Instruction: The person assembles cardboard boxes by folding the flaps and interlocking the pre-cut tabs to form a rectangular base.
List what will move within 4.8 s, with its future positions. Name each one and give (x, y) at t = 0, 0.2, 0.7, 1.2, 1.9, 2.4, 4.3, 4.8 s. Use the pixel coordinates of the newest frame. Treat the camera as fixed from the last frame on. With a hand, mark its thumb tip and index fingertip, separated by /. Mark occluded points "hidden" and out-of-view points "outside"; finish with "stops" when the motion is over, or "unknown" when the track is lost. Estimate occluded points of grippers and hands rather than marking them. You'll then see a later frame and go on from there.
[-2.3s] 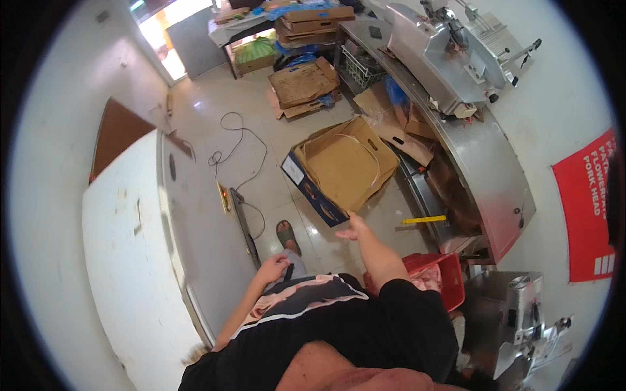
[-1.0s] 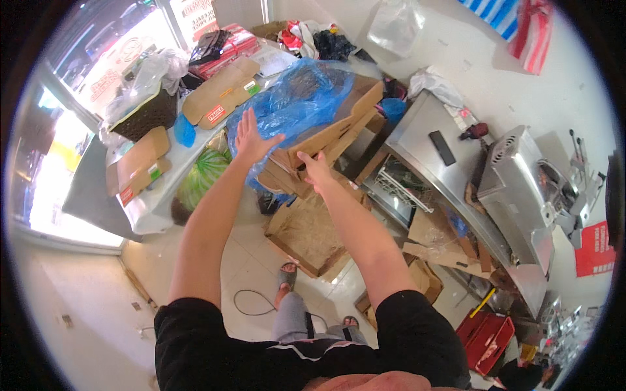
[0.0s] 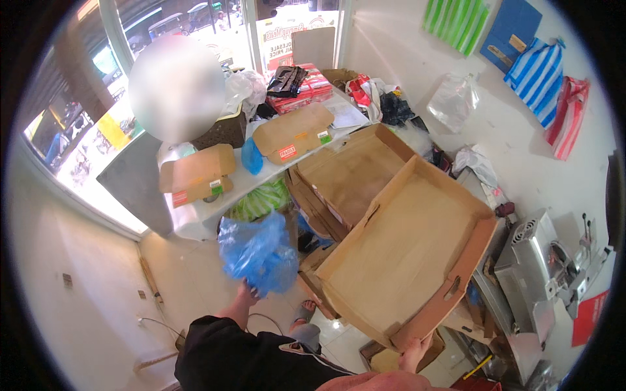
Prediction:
shallow brown cardboard box with red-lettered tape: (403, 256) (400, 300) (405, 380) (395, 361) (386, 359) (387, 361) (378, 349) (375, 343)
crumpled blue plastic bag: (258, 252) (282, 234) (275, 249) stops
left hand: (245, 278)/(253, 281) (291, 301)/(282, 298) outside (378, 324)/(377, 312) (387, 327)/(393, 321) (377, 328)/(385, 324) (354, 318)/(354, 314) (358, 318)/(356, 313)
right hand: (414, 336)/(429, 321) (406, 363)/(418, 350) outside (382, 375)/(394, 374) (386, 367)/(394, 365) (399, 367)/(406, 366) (373, 369)/(380, 365) (374, 367)/(379, 362)

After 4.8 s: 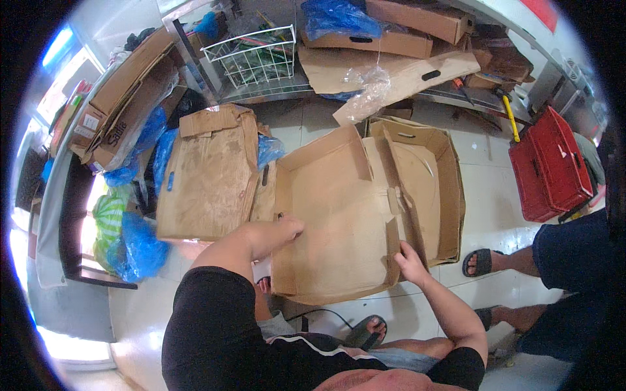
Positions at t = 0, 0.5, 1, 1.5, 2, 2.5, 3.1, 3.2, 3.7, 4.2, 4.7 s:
shallow brown cardboard box with red-lettered tape: (333, 217) (322, 201) (219, 185) (199, 267) (186, 344) outside (170, 387) stops
cardboard box with navy printed ends: (425, 194) (425, 194) (400, 201) (424, 193) (354, 145) (176, 287) (181, 299) (177, 299) (132, 328) (146, 340) (210, 291)
deep brown cardboard box with a white strap: (421, 191) (421, 191) (400, 196) (420, 191) (349, 141) (176, 282) (181, 295) (177, 296) (131, 322) (110, 352) (113, 332)
left hand: (302, 226)/(297, 225) (215, 165)/(214, 168) (68, 211)/(71, 222) (116, 316)/(124, 320) (154, 387)/(160, 389) outside (192, 341)/(187, 338) (188, 343)/(183, 338) (155, 369)/(150, 365) outside/(136, 390) (132, 361)/(131, 361)
right hand: (393, 255)/(393, 242) (452, 221)/(457, 212) (452, 228)/(450, 224) (486, 217)/(485, 212) (464, 160)/(461, 146) (205, 244)/(207, 236) (213, 266)/(213, 261) (204, 265)/(206, 261) (124, 286)/(125, 282) (150, 338)/(137, 319) (260, 269)/(264, 266)

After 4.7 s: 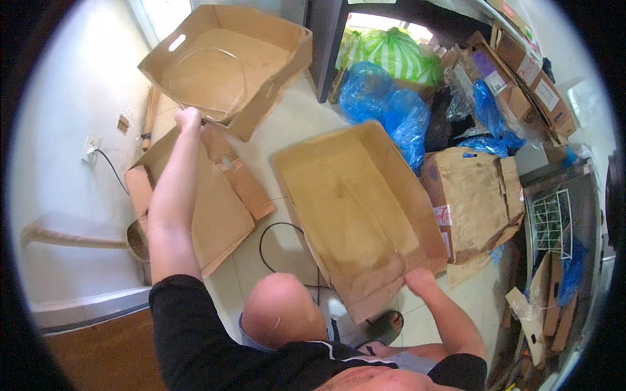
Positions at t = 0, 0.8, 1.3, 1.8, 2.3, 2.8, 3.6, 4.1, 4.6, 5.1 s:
shallow brown cardboard box with red-lettered tape: (217, 207) (217, 207) (217, 207) (217, 207) (217, 207) (217, 207) (217, 207) (217, 207) (217, 207) (213, 227)
cardboard box with navy printed ends: (354, 217) (490, 156) outside (239, 91) stops
deep brown cardboard box with a white strap: (225, 68) (290, 156) (346, 217) (356, 213) (353, 218) (346, 218) (343, 215) (344, 211) (356, 198) (443, 182)
left hand: (192, 109)/(190, 107) (281, 203)/(273, 190) (305, 243)/(303, 222) (317, 249)/(307, 225) (279, 182)/(276, 173) (283, 188)/(288, 177) (291, 162)/(289, 164) (292, 166)/(287, 162) (249, 234)/(220, 223) (272, 252)/(269, 244)

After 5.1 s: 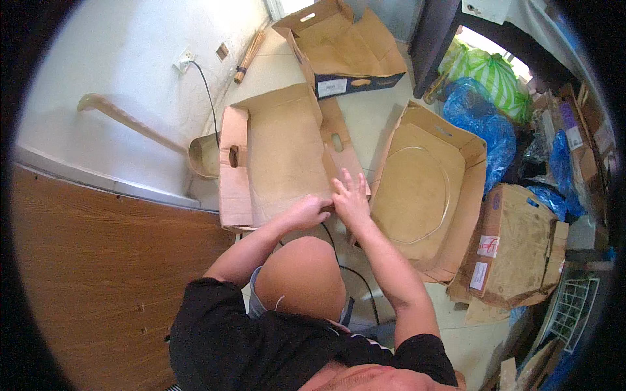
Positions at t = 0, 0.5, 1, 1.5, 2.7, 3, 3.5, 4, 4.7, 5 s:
shallow brown cardboard box with red-lettered tape: (284, 156) (325, 155) (418, 185) (414, 186) (412, 192) (431, 203) (434, 200) (436, 196) (438, 196) (431, 200)
left hand: (324, 210)/(324, 202) (257, 180)/(251, 160) (278, 194)/(281, 174) (320, 240)/(327, 220) (356, 275)/(393, 260) (368, 280)/(407, 268) (387, 281)/(408, 266) (383, 108)/(412, 103) (422, 148)/(433, 133) (424, 159)/(434, 138)
right hand: (338, 200)/(335, 191) (407, 199)/(410, 193) (429, 289)/(445, 279) (408, 265)/(406, 252) (471, 221)/(479, 213) (509, 252)/(518, 241) (424, 257)/(439, 236) (394, 271)/(406, 246) (451, 199)/(472, 194) (437, 169)/(453, 160)

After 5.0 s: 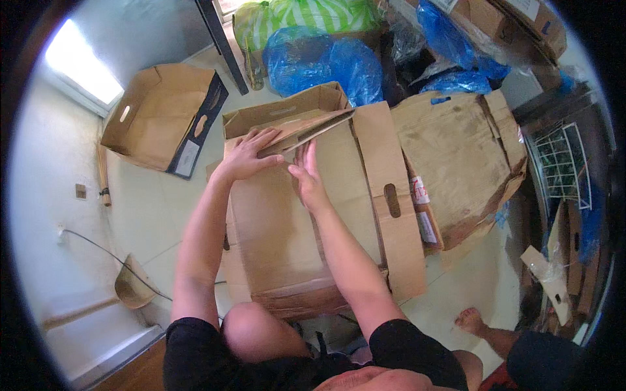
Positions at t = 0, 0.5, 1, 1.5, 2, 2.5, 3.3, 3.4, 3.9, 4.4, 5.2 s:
shallow brown cardboard box with red-lettered tape: (298, 215) (304, 223) (314, 222) (318, 222) (316, 223) (319, 219) (329, 223) (332, 220) (328, 206) (320, 199) (320, 205)
left hand: (277, 162)/(275, 129) (289, 177)/(286, 156) (285, 162)/(277, 143) (280, 156)/(268, 137) (284, 163)/(268, 139) (305, 178)/(298, 155) (311, 182)/(302, 156) (311, 182)/(303, 156) (373, 286)/(384, 244) (346, 216)/(347, 191) (320, 120)/(319, 118)
right hand: (289, 168)/(309, 136) (320, 235)/(329, 198) (384, 232)/(389, 200) (451, 214)/(445, 203) (412, 246)/(399, 216) (330, 272)/(315, 253) (428, 269)/(419, 255) (413, 277)/(404, 262) (442, 262)/(433, 248) (406, 273)/(398, 271) (341, 297)/(346, 255)

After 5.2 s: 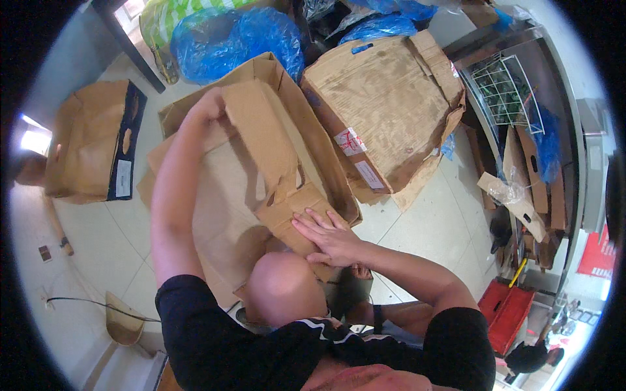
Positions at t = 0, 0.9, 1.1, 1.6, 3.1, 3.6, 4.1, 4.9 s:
shallow brown cardboard box with red-lettered tape: (256, 181) (252, 187) (244, 188) (238, 197) (302, 170) (268, 181) (252, 174) (259, 161)
left hand: (237, 96)/(237, 94) (242, 102)/(225, 95) (206, 88)/(189, 74) (196, 262)/(197, 266) (318, 254)/(292, 207) (308, 267)/(310, 245) (205, 180)/(192, 161) (241, 183)/(219, 155)
right hand: (305, 265)/(296, 222) (312, 229)/(311, 210) (312, 220)/(306, 205) (327, 200)/(323, 185) (364, 184)/(352, 160) (248, 231)/(254, 220) (233, 256)/(231, 231) (269, 226)/(255, 203)

